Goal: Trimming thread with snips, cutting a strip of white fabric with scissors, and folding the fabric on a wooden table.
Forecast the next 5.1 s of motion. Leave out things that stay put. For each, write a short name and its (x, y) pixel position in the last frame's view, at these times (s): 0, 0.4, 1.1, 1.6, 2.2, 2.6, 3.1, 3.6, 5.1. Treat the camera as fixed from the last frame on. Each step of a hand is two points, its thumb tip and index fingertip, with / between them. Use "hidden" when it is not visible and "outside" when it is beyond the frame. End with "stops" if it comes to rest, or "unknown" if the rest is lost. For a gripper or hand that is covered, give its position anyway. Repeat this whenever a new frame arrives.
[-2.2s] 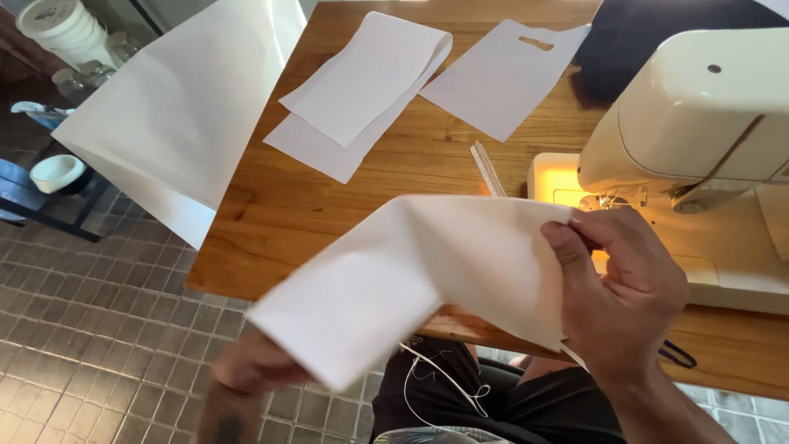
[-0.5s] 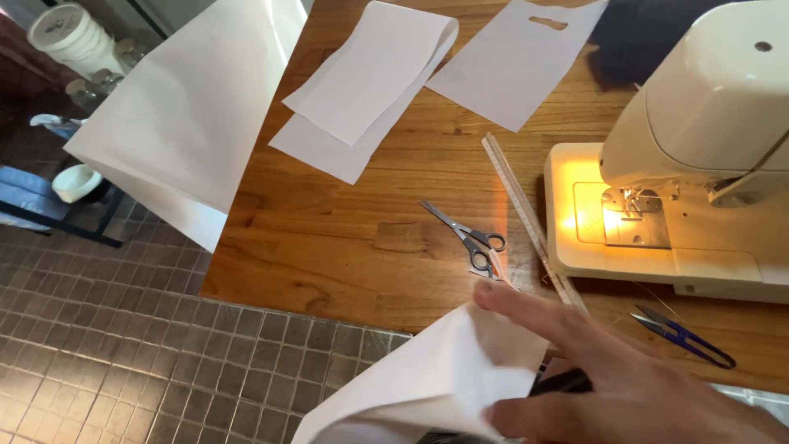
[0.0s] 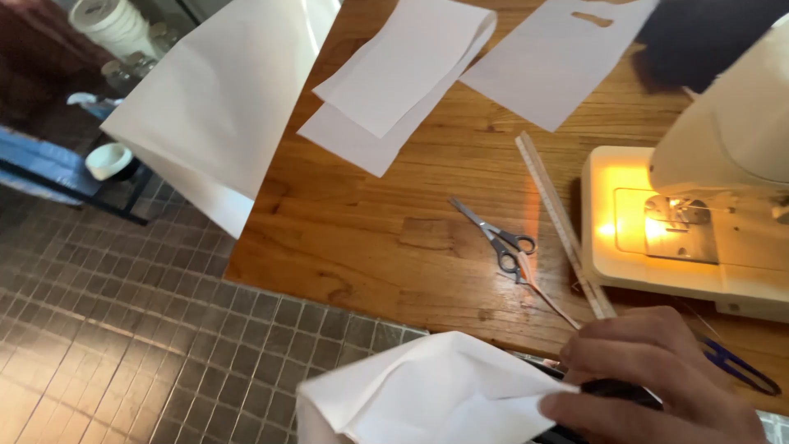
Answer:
sewn white fabric pouch: (425, 395) (418, 369) (411, 347) (505, 336) (503, 194) (506, 36) (522, 61) (463, 10) outside
right hand: (571, 423)/(535, 404) (617, 356)/(617, 324) (576, 321)/(578, 286) (660, 354)/(709, 303) (514, 317)/(513, 292) unknown

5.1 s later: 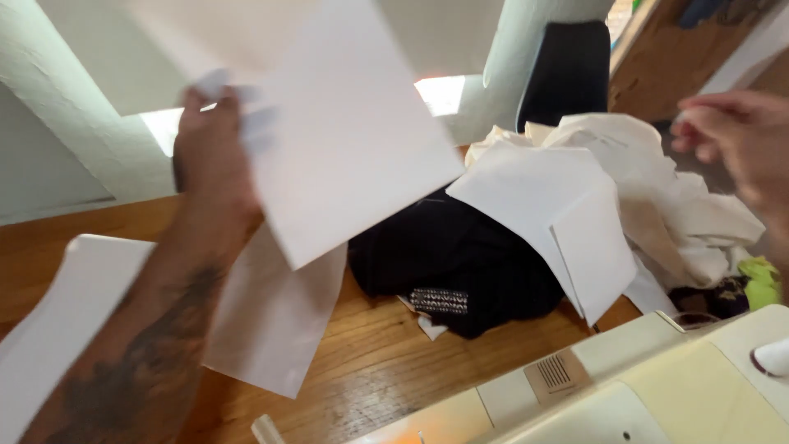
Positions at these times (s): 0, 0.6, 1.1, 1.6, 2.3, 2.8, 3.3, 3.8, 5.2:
sewn white fabric pouch: (333, 117) (532, 171) (481, 160) hidden hidden hidden hidden hidden hidden
long folded white fabric piece: (62, 327) (62, 327) (62, 327) outside outside outside outside outside outside
left hand: (234, 96)/(236, 87) (451, 111)/(420, 90) (111, 312)/(74, 290) outside outside outside outside unknown
right hand: (697, 109)/(685, 107) (586, 167)/(606, 145) unknown

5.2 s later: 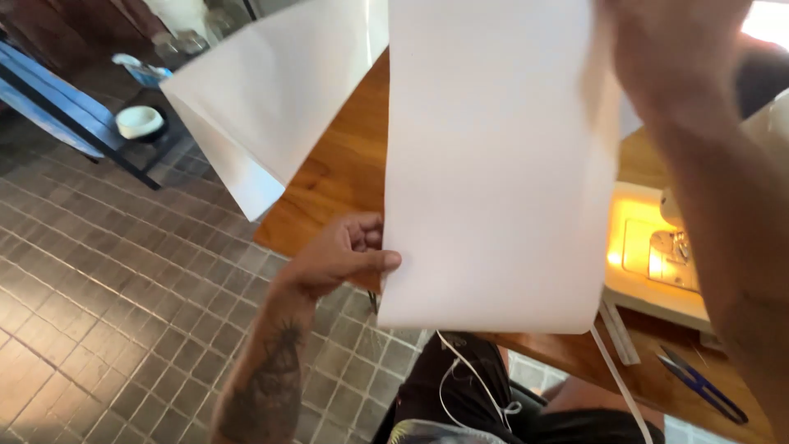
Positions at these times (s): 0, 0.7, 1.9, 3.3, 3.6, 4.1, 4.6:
long folded white fabric piece: (493, 166) (460, 216) (460, 220) (453, 198) (449, 201) (450, 207) (452, 207)
left hand: (399, 263)/(415, 235) (448, 329)/(445, 284) (423, 315)/(441, 296) (433, 307)/(436, 276) (423, 310)/(426, 277) (418, 128)/(399, 136) (438, 122)/(438, 112)
right hand: (641, 5)/outside (515, 125)/(507, 127) (515, 140)/(515, 135) (422, 339)/(438, 285) (425, 333)/(430, 291) (421, 342)/(430, 293) (426, 331)/(431, 288)

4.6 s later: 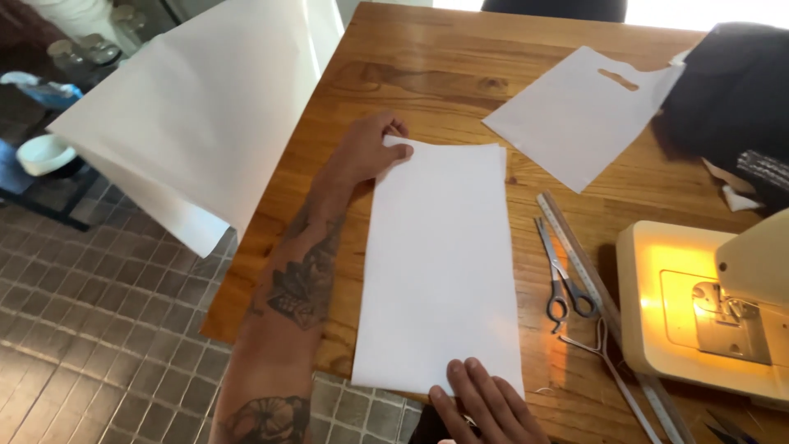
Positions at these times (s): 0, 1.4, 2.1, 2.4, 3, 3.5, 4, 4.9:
long folded white fabric piece: (440, 265) (438, 262) (437, 224) stops
left hand: (407, 151)/(405, 138) (411, 142)/(417, 145) (418, 124)/(418, 103) (465, 381)/(446, 325) (445, 424)/(411, 334) (423, 402)/(398, 335) (426, 395)/(394, 335) (421, 385)/(395, 336)
right hand: outside/(433, 384) (432, 436)/(432, 374) (410, 430)/(429, 328) (436, 387)/(436, 329) (416, 419)/(430, 330) (410, 433)/(403, 333) (409, 427)/(424, 333) (408, 408)/(419, 336)

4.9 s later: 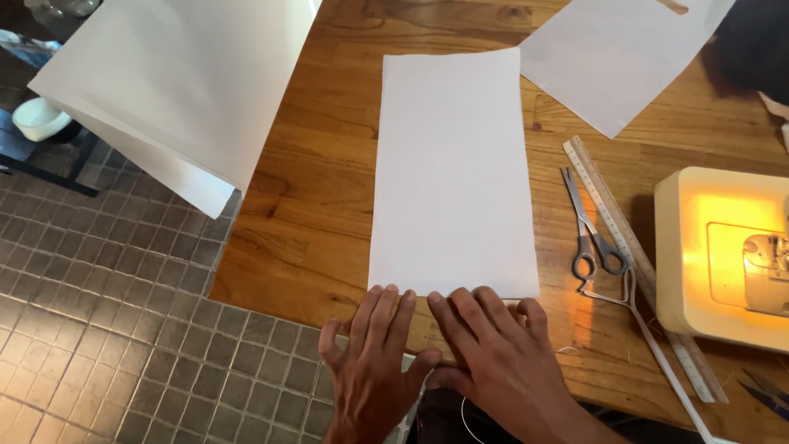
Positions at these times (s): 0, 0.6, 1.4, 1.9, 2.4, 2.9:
left hand: (440, 347)/(410, 297) (422, 342)/(387, 297) (423, 343)/(376, 294) (459, 340)/(449, 293) (447, 333)/(452, 298) (446, 288)/(436, 273)
right hand: (426, 368)/(436, 297) (450, 394)/(487, 295) (488, 382)/(534, 303) (478, 342)/(488, 296) (481, 338)/(460, 303) (454, 288)/(467, 294)

